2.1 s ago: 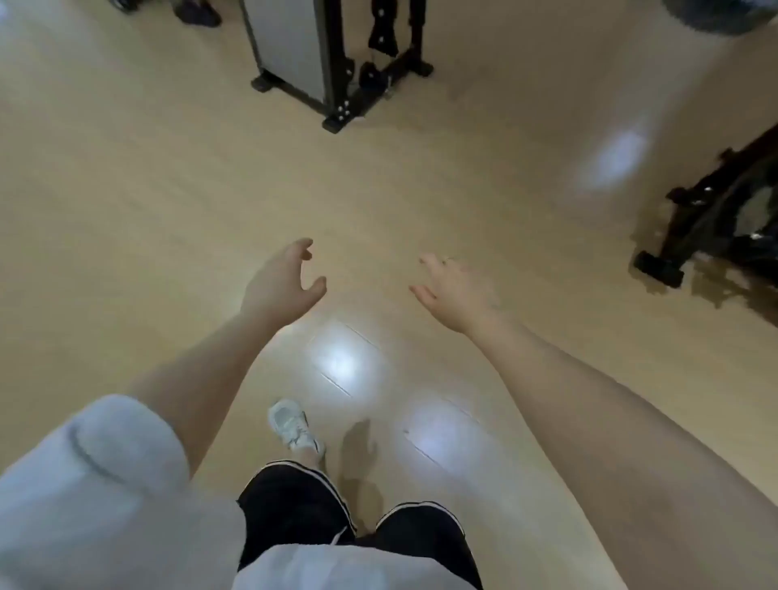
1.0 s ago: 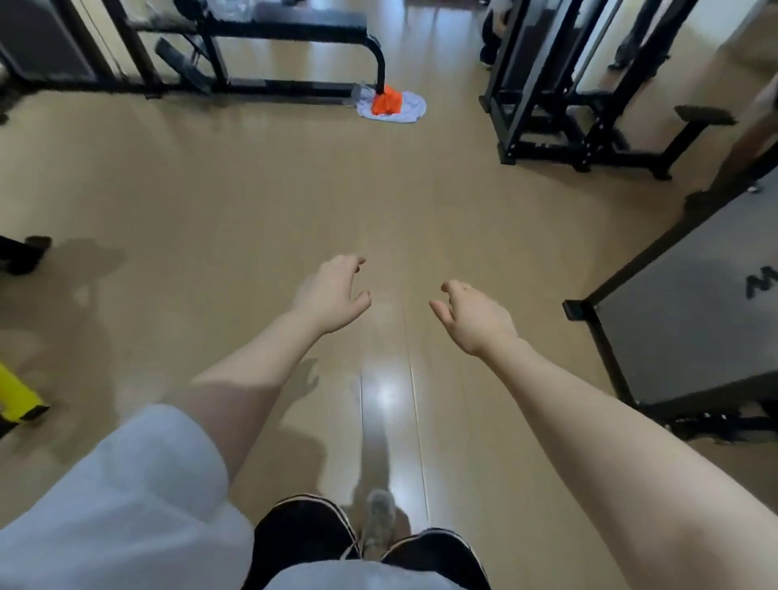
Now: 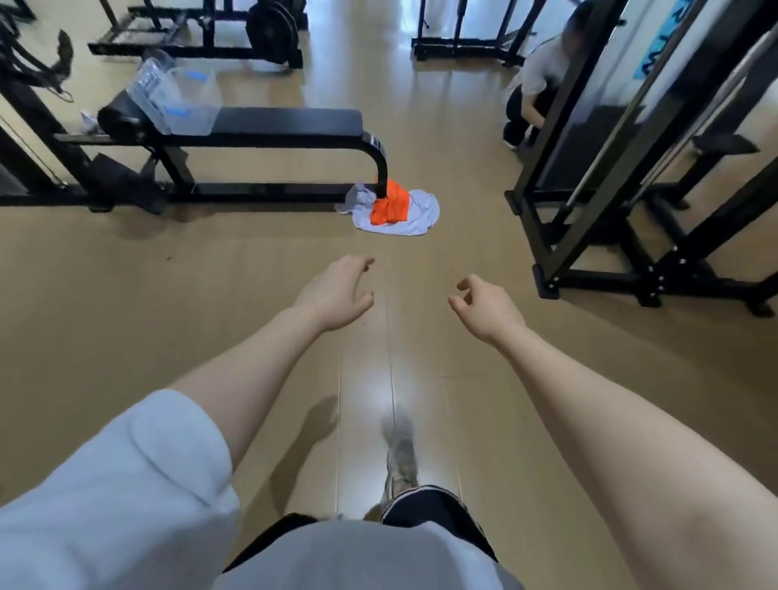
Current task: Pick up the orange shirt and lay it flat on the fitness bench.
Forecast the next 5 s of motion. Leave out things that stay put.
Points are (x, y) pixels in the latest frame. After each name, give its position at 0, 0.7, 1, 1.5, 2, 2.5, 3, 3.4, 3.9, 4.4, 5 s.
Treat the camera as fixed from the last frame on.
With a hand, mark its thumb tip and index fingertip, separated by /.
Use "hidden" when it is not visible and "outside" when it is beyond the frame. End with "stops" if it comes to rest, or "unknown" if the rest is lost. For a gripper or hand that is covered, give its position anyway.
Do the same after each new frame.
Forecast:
orange sleeveless shirt: (390, 204) (390, 204) (390, 204) (390, 204) (395, 202) (399, 142) (400, 77) (366, 40) (318, 33) (277, 42) (302, 43)
left hand: (369, 291)/(368, 255) (348, 103)/(346, 93) (384, 81)/(386, 78) (392, 138)/(390, 138) (380, 195)/(379, 195) (396, 144)/(396, 143) (394, 52)/(396, 53) (364, 9)/(367, 14) outside/(309, 4) (285, 2)/(289, 2) (287, 28)/(289, 25)
right hand: (453, 294)/(460, 285) (398, 107)/(402, 111) (427, 90)/(431, 96) (411, 148)/(414, 153) (390, 208)/(394, 210) (404, 135)/(405, 138) (405, 51)/(410, 49) (375, 7)/(375, 2) outside (287, 13)/(285, 9) outside

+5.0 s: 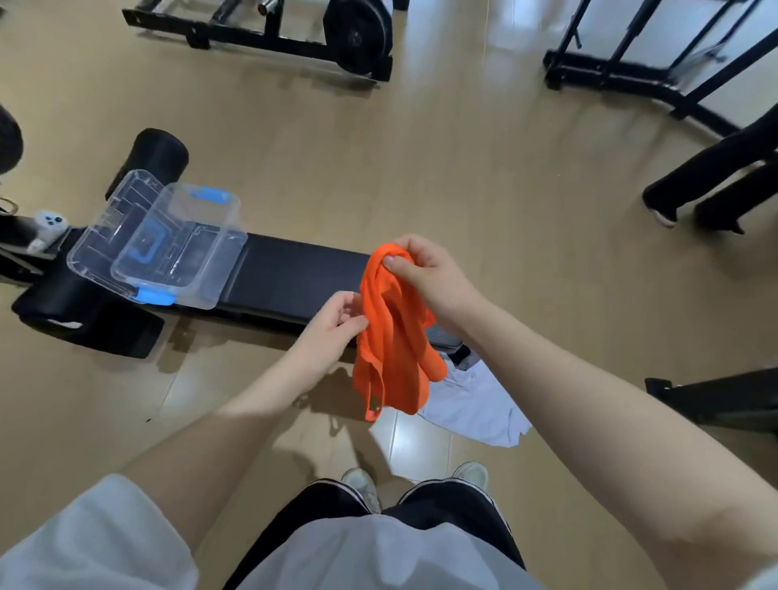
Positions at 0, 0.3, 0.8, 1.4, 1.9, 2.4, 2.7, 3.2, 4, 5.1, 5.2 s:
orange sleeveless shirt: (395, 335) (414, 317) (375, 336) (421, 313) (436, 352) (446, 314) (490, 297) (511, 314) (600, 290) (361, 280) (362, 283)
left hand: (368, 319)/(373, 312) (383, 310)/(379, 318) (428, 233)/(427, 241) (398, 259)/(400, 250) (470, 310)/(476, 261) (492, 237)/(494, 243) (563, 198)/(576, 203) (533, 228)/(537, 228) (602, 178)/(597, 176) (281, 208)/(283, 218) (281, 218)/(282, 225)
right hand: (386, 260)/(384, 260) (445, 239)/(448, 237) (403, 295)/(417, 290) (458, 275)/(462, 279) (467, 270)/(472, 267) (497, 291)/(504, 279) (524, 310)/(516, 315) (618, 337)/(615, 348) (680, 311)/(684, 300) (263, 286)/(265, 281) (251, 287)/(259, 284)

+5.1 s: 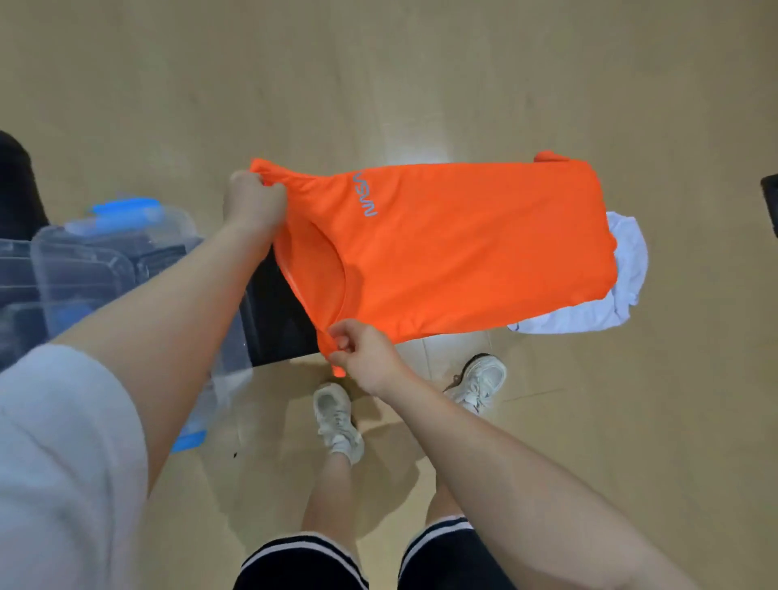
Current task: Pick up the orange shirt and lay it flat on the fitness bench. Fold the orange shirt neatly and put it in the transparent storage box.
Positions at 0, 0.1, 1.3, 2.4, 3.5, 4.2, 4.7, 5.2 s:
orange sleeveless shirt: (450, 249) (447, 253) (431, 279) (432, 274) (429, 250) (466, 234) (444, 246) (424, 248)
left hand: (278, 199)/(288, 210) (288, 215)/(286, 215) (283, 371)/(285, 369) (425, 331)/(438, 321) (509, 270)/(511, 267) (532, 290)/(533, 290) (457, 296)/(445, 270) (426, 278)/(412, 282)
right hand: (334, 356)/(327, 339) (314, 364)/(315, 341) (422, 351)/(421, 354) (566, 298)/(558, 299) (601, 256)/(599, 250) (621, 229)/(639, 236) (588, 242)/(573, 227) (491, 257)/(487, 246)

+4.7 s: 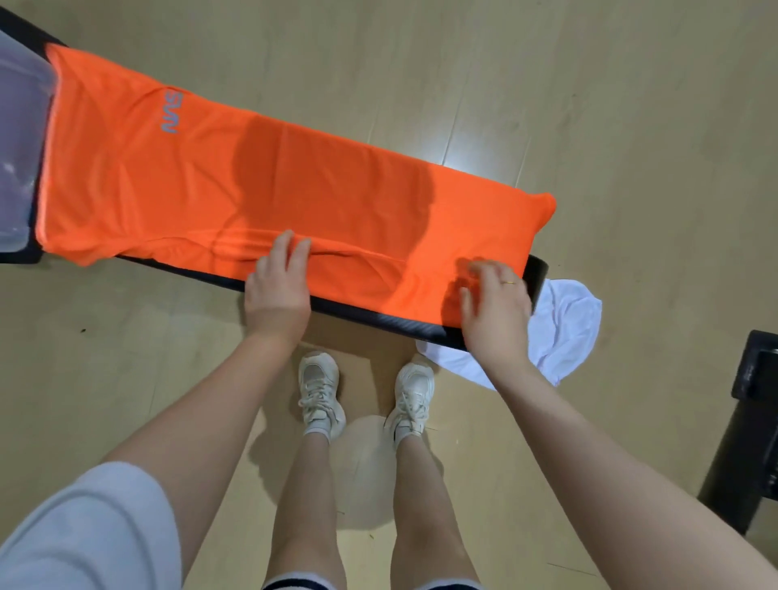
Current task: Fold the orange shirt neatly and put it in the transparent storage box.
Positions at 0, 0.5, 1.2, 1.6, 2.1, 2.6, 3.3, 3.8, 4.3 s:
orange sleeveless shirt: (298, 207) (284, 200) (293, 200) (308, 213) (276, 223) (273, 208) (253, 186) (296, 214) (268, 154)
left hand: (294, 275)/(301, 239) (256, 233)/(257, 233) (369, 307)/(372, 288) (334, 317)/(346, 316) (214, 290)/(217, 275) (97, 240)/(90, 246) (138, 99)/(154, 101) (297, 121)/(298, 138) (260, 64)/(251, 47)
right hand: (468, 289)/(466, 264) (361, 252)/(370, 238) (504, 318)/(510, 311) (518, 326)/(522, 339) (321, 302)/(321, 293) (248, 277)/(244, 255) (300, 122)/(306, 123) (330, 153)/(335, 168) (346, 94)/(349, 95)

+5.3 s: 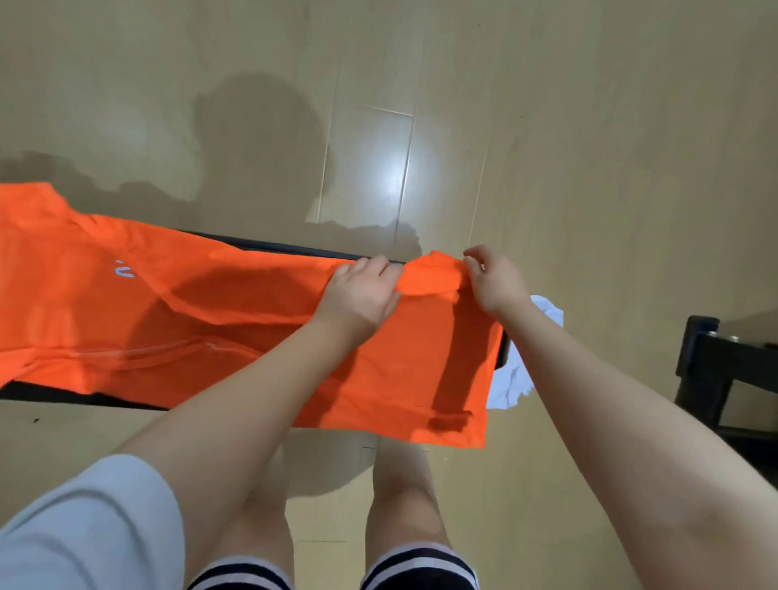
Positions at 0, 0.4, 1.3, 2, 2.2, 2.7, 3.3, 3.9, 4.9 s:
orange sleeveless shirt: (237, 322) (264, 327) (279, 333) (291, 340) (285, 339) (258, 335) (222, 323) (216, 336) (250, 343)
left hand: (395, 298)/(387, 288) (414, 284)/(409, 269) (442, 286)/(439, 267) (426, 318)/(420, 290) (407, 336)/(400, 305) (218, 309)/(214, 287) (42, 199)/(82, 190) outside/(17, 292) (320, 375)/(311, 357)
right hand: (469, 258)/(464, 257) (448, 263)/(452, 264) (501, 295)/(508, 300) (491, 314)/(502, 318) (500, 329)/(506, 325) (282, 332)/(283, 323) (125, 252)/(140, 251) (172, 313)/(170, 288) (454, 407)/(456, 400)

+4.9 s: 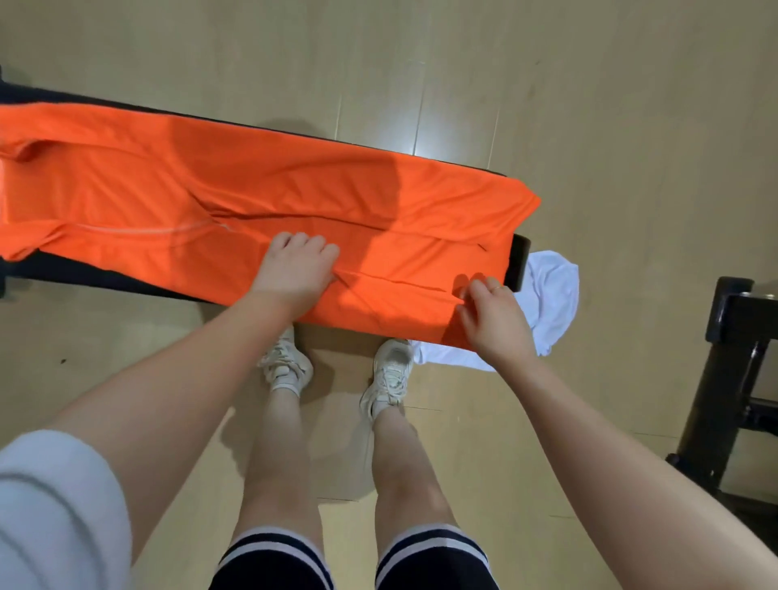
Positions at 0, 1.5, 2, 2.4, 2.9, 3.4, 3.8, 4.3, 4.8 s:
orange sleeveless shirt: (261, 225) (170, 221) (187, 210) (151, 195) outside (170, 238) (232, 233) (241, 231) (248, 228)
left hand: (330, 267)/(321, 251) (9, 250)/(23, 247) (11, 219)/(37, 224) outside outside (83, 248)/(80, 236) (217, 255)/(223, 267) (256, 281)/(232, 250) (305, 332)/(286, 305)
right hand: (464, 305)/(466, 301) (64, 162)/(82, 163) (33, 134)/(31, 115) (33, 128)/(17, 115) outside (143, 125)/(104, 135) (251, 163)/(241, 169) (266, 181)/(245, 158) (410, 226)/(400, 211)

